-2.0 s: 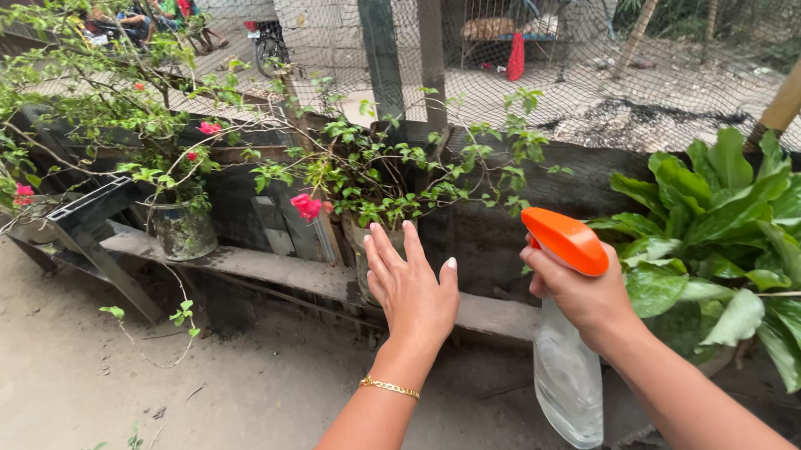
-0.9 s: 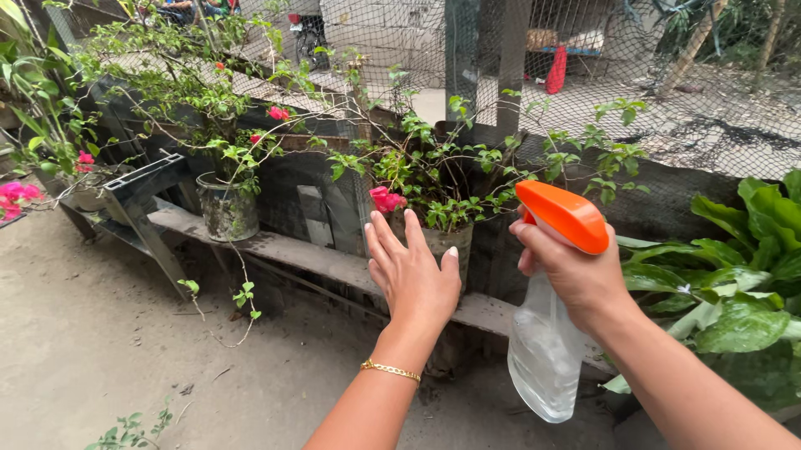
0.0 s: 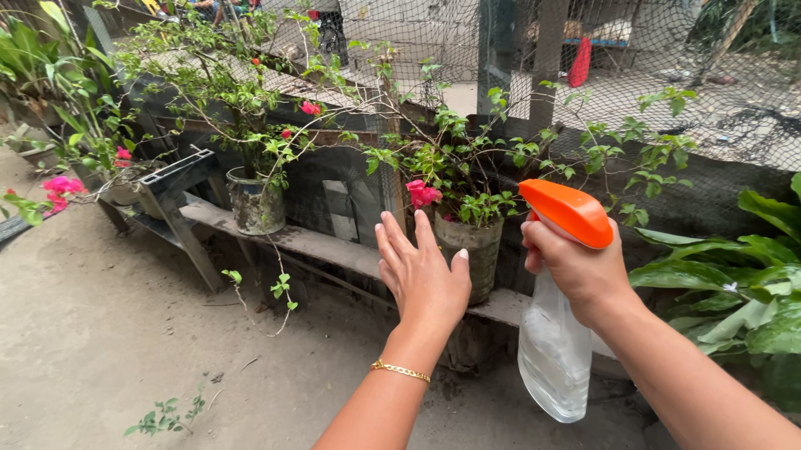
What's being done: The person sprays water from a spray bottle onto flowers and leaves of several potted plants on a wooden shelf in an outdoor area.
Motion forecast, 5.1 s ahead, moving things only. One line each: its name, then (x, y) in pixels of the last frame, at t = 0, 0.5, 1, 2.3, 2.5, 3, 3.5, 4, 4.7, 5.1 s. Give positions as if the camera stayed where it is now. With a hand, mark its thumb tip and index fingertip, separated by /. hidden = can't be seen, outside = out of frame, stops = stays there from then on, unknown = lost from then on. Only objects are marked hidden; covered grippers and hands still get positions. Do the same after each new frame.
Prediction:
clear spray bottle with orange top: (554, 302) (546, 278) (538, 301) (542, 305) (554, 306) (572, 314) (610, 306) (623, 304) (655, 313) (654, 316)
left hand: (463, 255)/(414, 213) (564, 293)/(527, 206) (581, 234)/(543, 200) (591, 227)/(553, 240) (599, 229)/(565, 241) (625, 242)/(592, 248) (677, 232)/(635, 235) (684, 230)/(645, 232) (745, 246)/(694, 234) (736, 247)/(688, 252)
right hand: (526, 225)/(527, 222) (522, 211)/(532, 202) (549, 264)/(552, 196) (653, 258)/(669, 225) unknown

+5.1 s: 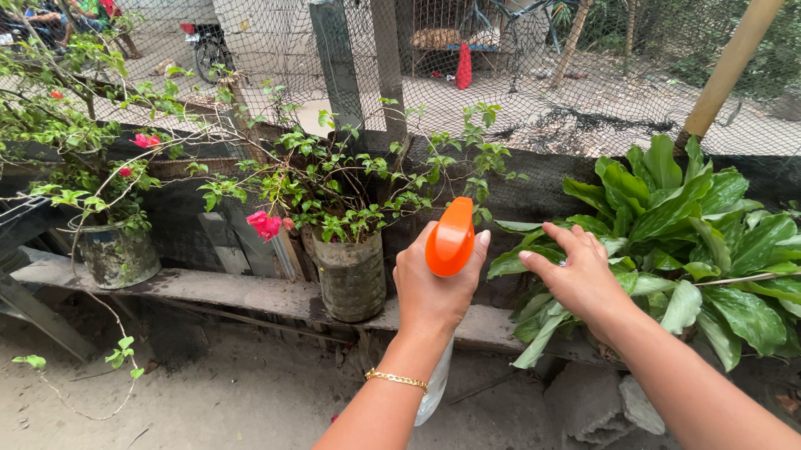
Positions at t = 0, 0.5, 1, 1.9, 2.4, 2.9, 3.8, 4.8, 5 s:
clear spray bottle with orange top: (441, 305) (442, 296) (438, 295) (397, 318) (381, 324) (363, 309) (298, 298) (266, 295) (288, 294)
left hand: (488, 235)/(463, 243) (494, 229)/(466, 233) (487, 226)/(459, 234) (436, 242)/(411, 252) (413, 249)/(392, 262) (393, 227)/(370, 243) (313, 217)/(292, 220) (298, 218)/(276, 203) (299, 239)/(259, 196)
right hand: (524, 258)/(547, 225) (521, 260)/(544, 226) (523, 263)/(544, 230) (494, 271)/(512, 240) (480, 272)/(497, 240) (467, 267)/(488, 223) (425, 255)/(445, 218) (242, 275)/(245, 232) (267, 234)/(273, 210)

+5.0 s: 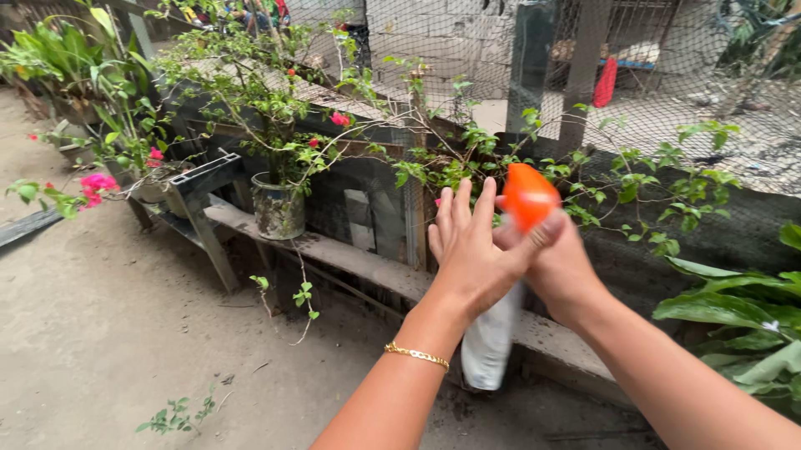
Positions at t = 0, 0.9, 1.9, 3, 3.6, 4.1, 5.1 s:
clear spray bottle with orange top: (504, 285) (538, 267) (536, 253) (526, 261) (575, 253) (594, 256) (632, 261)
left hand: (551, 232)/(485, 184) (459, 206)/(428, 193) (446, 201)/(414, 192) (439, 205)/(408, 195) (484, 198)/(449, 186) (498, 199)/(464, 187) (535, 203)/(499, 190)
right hand: (496, 222)/(497, 200) (517, 195)/(524, 186) (513, 185)/(514, 174) (495, 195)/(496, 186) (555, 184)/(558, 174) (573, 185)/(577, 174) (614, 191)/(617, 182)

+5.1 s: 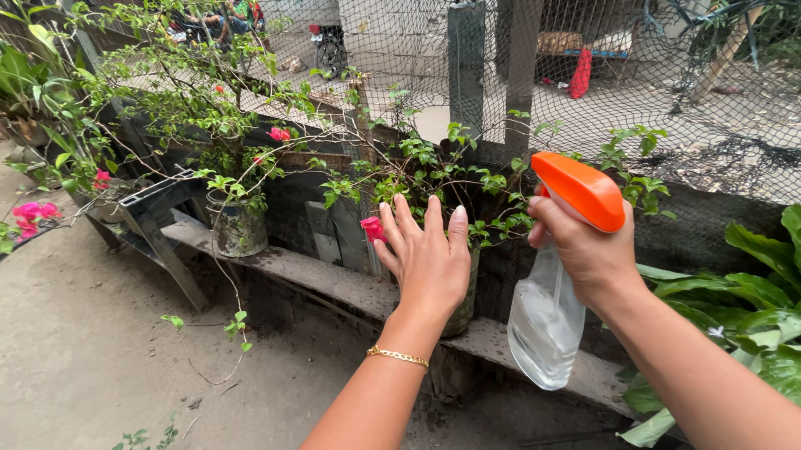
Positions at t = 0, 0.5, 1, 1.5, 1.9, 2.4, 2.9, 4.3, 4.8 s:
clear spray bottle with orange top: (552, 274) (553, 266) (538, 285) (530, 294) (527, 300) (541, 305) (561, 314) (476, 332) (418, 334)
left hand: (461, 213)/(432, 198) (463, 218)/(435, 203) (447, 220)/(418, 207) (438, 223)/(410, 209) (435, 225)/(406, 211) (444, 228)/(415, 215) (461, 230)/(433, 215) (389, 245)/(367, 227) (339, 258)/(319, 240)
right hand: (533, 201)/(537, 190) (541, 197)/(545, 182) (514, 212)/(516, 205) (494, 223)/(496, 212) (488, 229)/(485, 209) (502, 229)/(504, 219) (521, 241)/(524, 234) (436, 259)/(437, 244) (378, 264)/(379, 250)

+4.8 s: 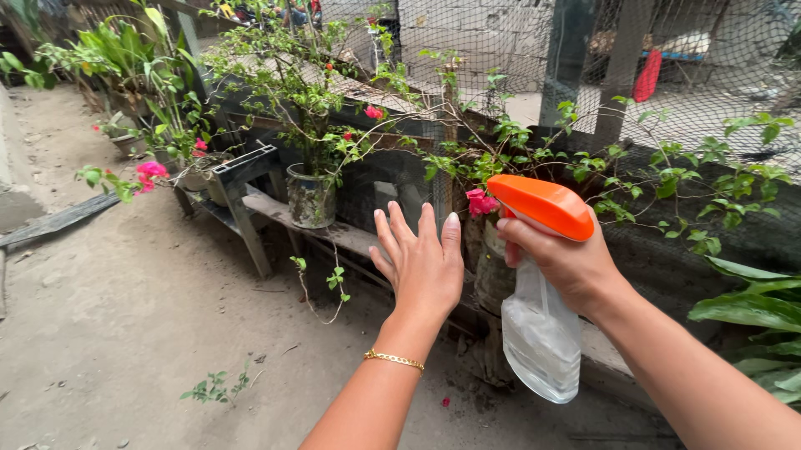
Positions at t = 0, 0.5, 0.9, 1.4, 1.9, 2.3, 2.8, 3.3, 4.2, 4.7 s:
clear spray bottle with orange top: (539, 289) (545, 293) (581, 299) (663, 310) (706, 309) (729, 345) (742, 360) (718, 348) (704, 372) (725, 389)
left hand: (454, 220)/(426, 206) (455, 225)/(427, 212) (489, 224)/(458, 208) (545, 226)/(511, 210) (580, 230)/(538, 211) (599, 239)/(556, 219) (610, 249)/(565, 230) (592, 237)/(551, 218) (594, 237)/(563, 219) (620, 246)/(589, 227)
right hand: (503, 222)/(501, 211) (506, 226)/(506, 215) (553, 221)/(554, 214) (643, 228)/(641, 213) (685, 224)/(684, 218) (691, 254)/(688, 250) (686, 272)/(684, 261) (671, 260)/(666, 249) (674, 277)/(678, 269) (717, 290)/(723, 289)

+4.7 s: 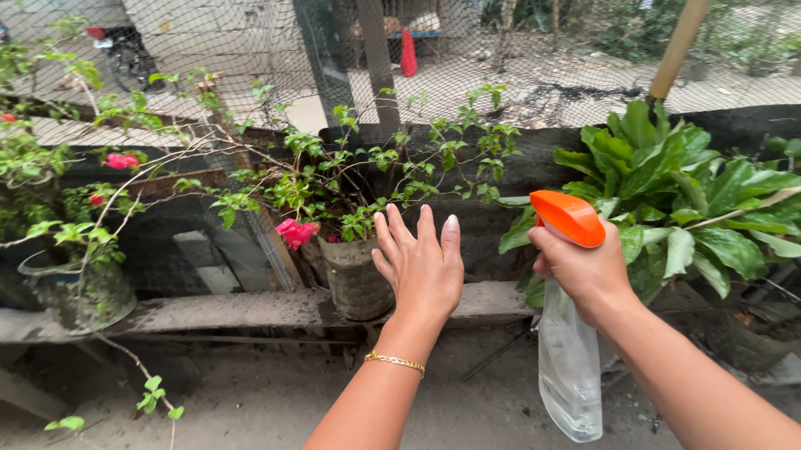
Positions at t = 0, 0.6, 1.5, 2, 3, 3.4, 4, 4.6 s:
clear spray bottle with orange top: (564, 312) (612, 327) (642, 292) (648, 295) (664, 290) (632, 261) (593, 266) (566, 265)
left hand: (453, 221)/(424, 209) (496, 222)/(466, 205) (532, 203)/(499, 187) (542, 201)/(508, 185) (556, 198)/(520, 182) (533, 194)/(501, 180) (497, 194)/(467, 182) (469, 199)/(441, 188)
right hand: (533, 232)/(537, 229) (582, 238)/(583, 233) (628, 205)/(626, 209) (633, 207)/(633, 205) (645, 200)/(649, 198) (620, 185)/(617, 186) (572, 189)/(571, 185) (541, 194)/(543, 191)

